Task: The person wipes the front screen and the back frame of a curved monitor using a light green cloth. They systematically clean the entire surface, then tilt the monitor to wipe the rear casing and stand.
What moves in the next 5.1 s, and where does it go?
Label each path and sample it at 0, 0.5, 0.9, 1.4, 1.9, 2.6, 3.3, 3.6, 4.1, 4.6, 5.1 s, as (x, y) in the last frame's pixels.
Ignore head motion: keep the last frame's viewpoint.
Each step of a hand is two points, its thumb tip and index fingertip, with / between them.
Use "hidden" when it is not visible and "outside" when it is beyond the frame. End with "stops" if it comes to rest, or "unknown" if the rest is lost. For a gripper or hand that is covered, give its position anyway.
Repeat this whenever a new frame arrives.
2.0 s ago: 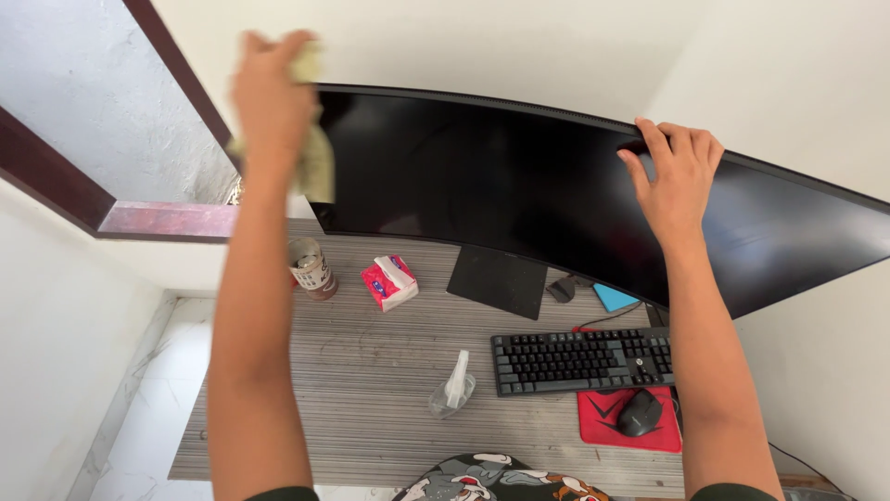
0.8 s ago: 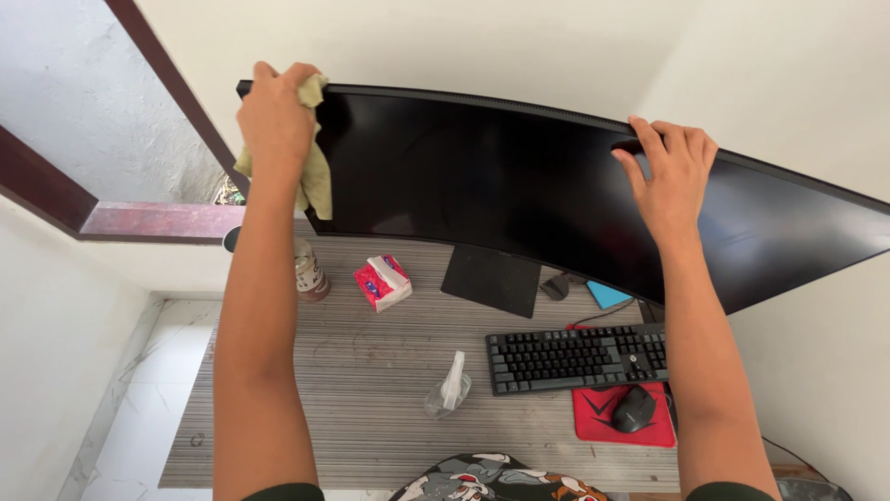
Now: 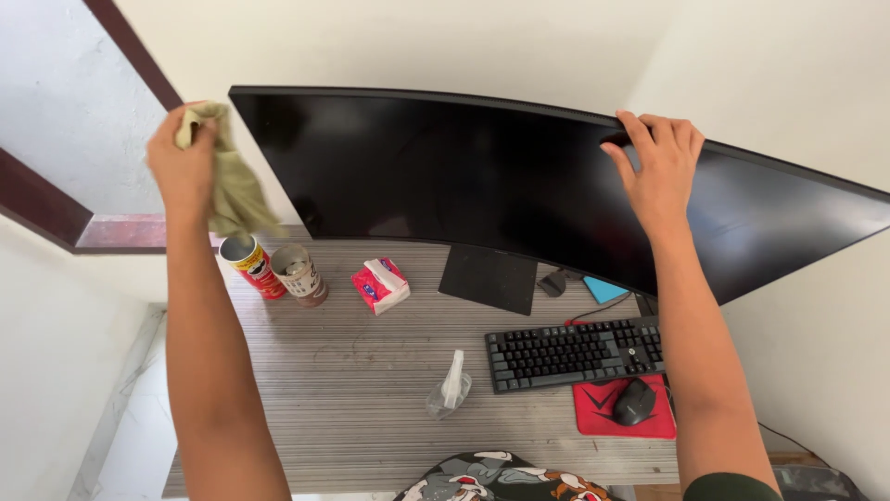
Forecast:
light green cloth: (229, 174) (412, 212) (560, 198) (516, 137) (518, 150) (561, 159) (658, 178) (698, 188) (766, 210) (847, 239) outside
left hand: (207, 128)/(212, 111) (412, 179)/(375, 120) (565, 248)/(566, 168) (435, 114)/(434, 90) (421, 103)/(436, 89) (419, 101)/(434, 91) (420, 101)/(435, 91) (420, 100)/(436, 91) (421, 100)/(435, 91) (422, 99)/(436, 90) (429, 99)/(438, 87)
right hand: (605, 140)/(621, 114) (534, 188)/(530, 155) (565, 180)/(583, 129) (487, 95)/(486, 89) (457, 103)/(480, 106) (533, 116)/(558, 123) (640, 135)/(665, 147) (681, 145)/(707, 158) (751, 162)/(778, 181) (839, 188)/(867, 205) outside

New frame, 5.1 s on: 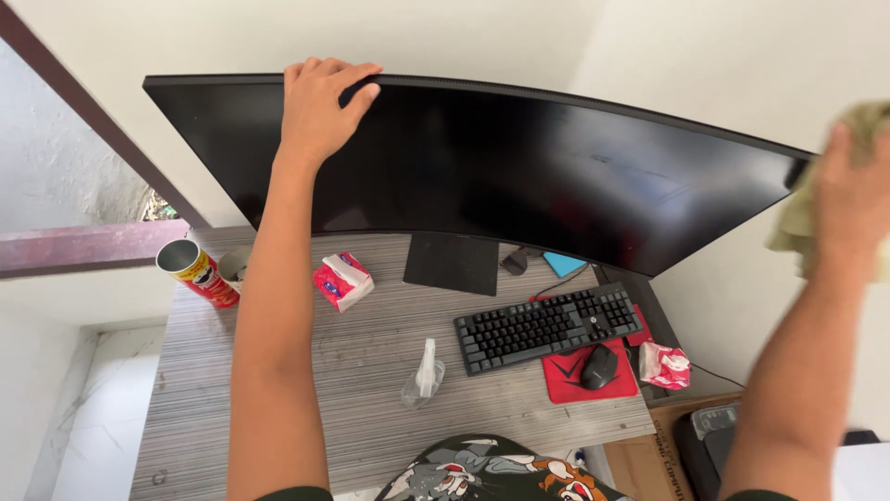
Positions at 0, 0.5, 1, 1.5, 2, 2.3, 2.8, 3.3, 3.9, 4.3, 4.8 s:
light green cloth: (823, 195) (449, 130) (503, 143) (605, 162) (700, 182) (754, 202) (544, 167) (491, 154) (584, 176) (647, 193) (717, 232)
right hand: (836, 125)/(861, 130) (452, 93)/(443, 57) (503, 96)/(522, 79) (623, 115)/(652, 96) (742, 140)/(760, 145) (822, 165)/(836, 172) (552, 160)/(571, 145) (510, 132)/(499, 109) (614, 141)/(632, 133) (689, 164)/(712, 158) (788, 212)/(816, 214)

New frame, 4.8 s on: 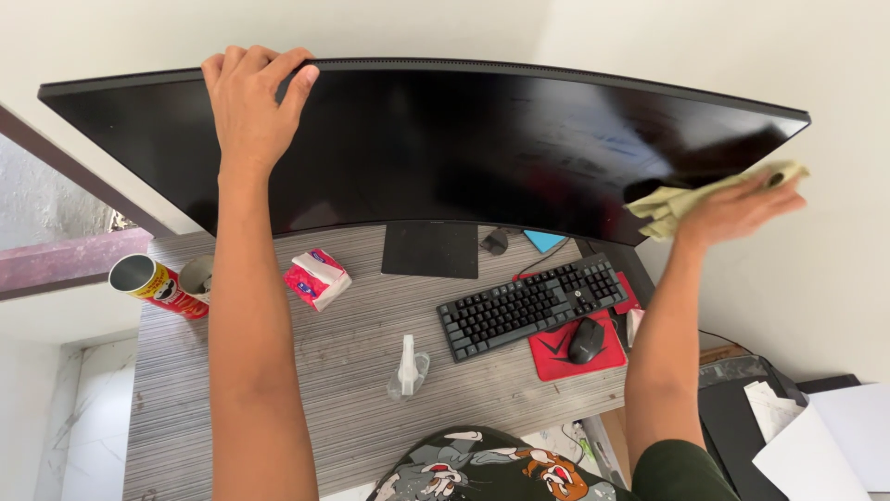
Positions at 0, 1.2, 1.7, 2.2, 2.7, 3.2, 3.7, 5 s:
light green cloth: (695, 199) (484, 330) (590, 335) (759, 319) (778, 325) (766, 268) (651, 244) (645, 260)
black curved monitor: (428, 143) (428, 143) (428, 143) (428, 143) (428, 143) (428, 143) (428, 143) (417, 185)
left hand: (310, 64)/(310, 59) (481, 369)/(468, 332) (586, 379)/(584, 341) (619, 352)/(633, 336) (591, 358)/(600, 352) (566, 339)/(572, 325) (532, 251)/(528, 258) (417, 239)/(421, 225)
right hand: (767, 173)/(796, 173) (491, 294)/(495, 271) (591, 335)/(604, 294) (793, 302)/(789, 274) (821, 306)/(797, 292) (803, 243)/(791, 240) (636, 195)/(629, 178) (705, 182)/(685, 174)

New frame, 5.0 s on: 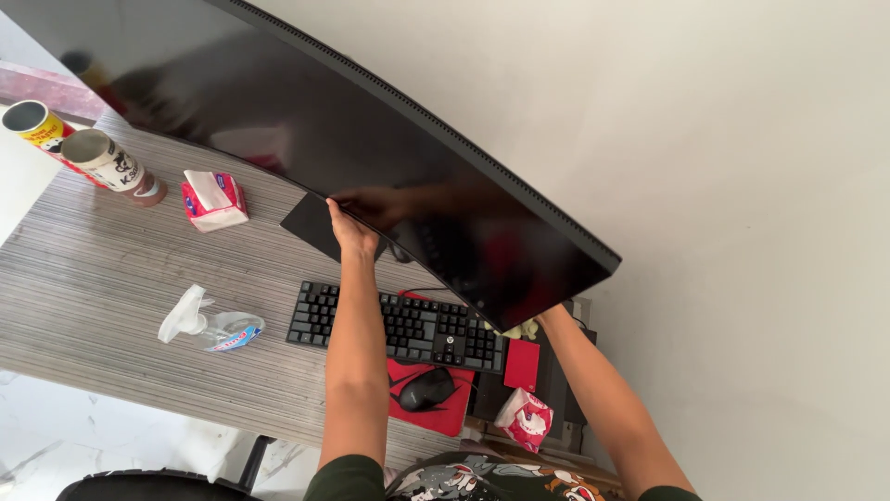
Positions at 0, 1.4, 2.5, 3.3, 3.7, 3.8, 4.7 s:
light green cloth: (521, 328) (481, 265) (311, 75) (334, 101) (363, 162) (380, 195) (192, 5)
black curved monitor: (355, 146) (305, 166) (320, 178) (308, 171) (304, 166) (305, 166) (304, 153)
left hand: (328, 198)/(347, 189) (269, 230)/(241, 210) (367, 162)/(283, 110) (366, 162)/(284, 100) (371, 160)/(286, 95) (372, 158)/(287, 95) (380, 156)/(292, 103)
right hand: (625, 276)/(616, 258) (484, 266)/(477, 255) (339, 112)/(316, 67) (351, 120)/(335, 98) (369, 173)/(364, 160) (377, 193)/(372, 178) (209, 19)/outside

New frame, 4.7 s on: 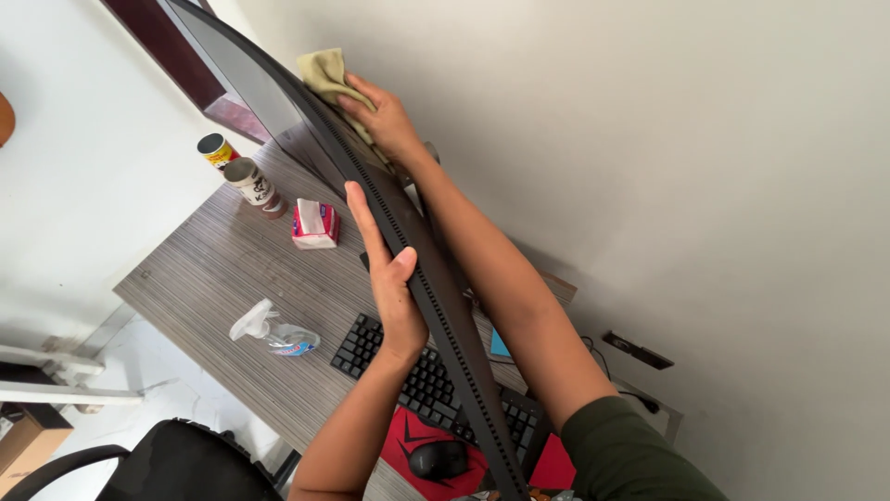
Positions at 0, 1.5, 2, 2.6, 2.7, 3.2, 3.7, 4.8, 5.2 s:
light green cloth: (331, 86) (308, 58) (334, 91) (418, 190) (441, 220) (513, 316) (387, 105) (479, 279) (562, 410)
black curved monitor: (375, 216) (368, 209) (366, 209) (367, 215) (365, 213) (376, 221) (363, 216) (351, 229) (347, 236)
left hand: (406, 248)/(352, 190) (405, 245)/(354, 187) (404, 243)/(352, 188) (404, 241)/(346, 184) (403, 241)/(344, 183) (399, 243)/(341, 185) (399, 239)/(348, 183) (390, 226)/(348, 180) (389, 218)/(348, 175)
right hand: (339, 98)/(343, 71) (322, 67)/(323, 39) (348, 106)/(345, 82) (432, 213)/(421, 194) (457, 242)/(444, 225) (534, 296)/(524, 274) (399, 104)/(416, 78) (502, 301)/(483, 267) (602, 416)/(582, 360)

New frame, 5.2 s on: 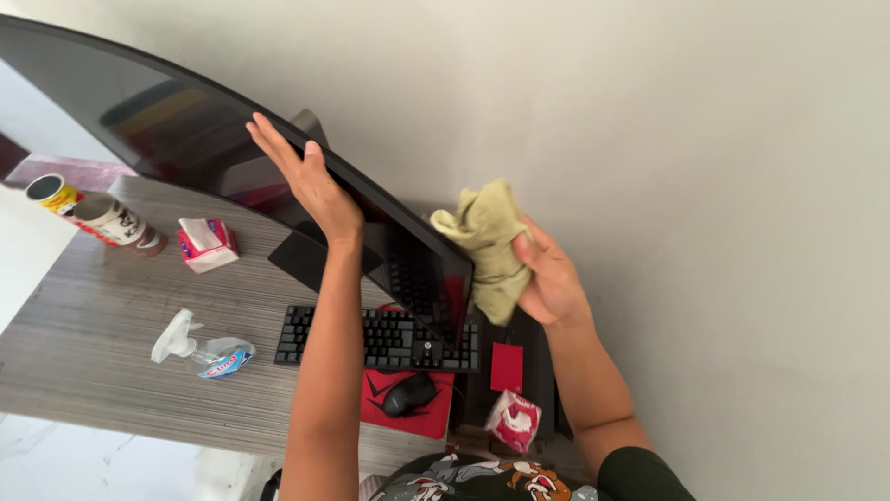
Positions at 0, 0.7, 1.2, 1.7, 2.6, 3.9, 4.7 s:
light green cloth: (489, 248) (572, 285) (576, 307) (589, 295) (411, 169) (358, 211) (334, 205)
black curved monitor: (271, 170) (290, 193) (290, 193) (290, 193) (280, 147) (275, 156) (279, 156)
left hand: (305, 142)/(255, 114) (551, 343)/(559, 321) (591, 228)/(593, 221) (555, 155)/(553, 158) (272, 105)/(205, 93) (263, 143)/(205, 120) (260, 133)/(198, 108)
right hand: (515, 234)/(490, 208) (623, 273)/(588, 246) (590, 351)/(573, 295) (591, 333)/(588, 299) (390, 152)/(394, 132) (349, 180)/(346, 195) (322, 183)/(319, 183)

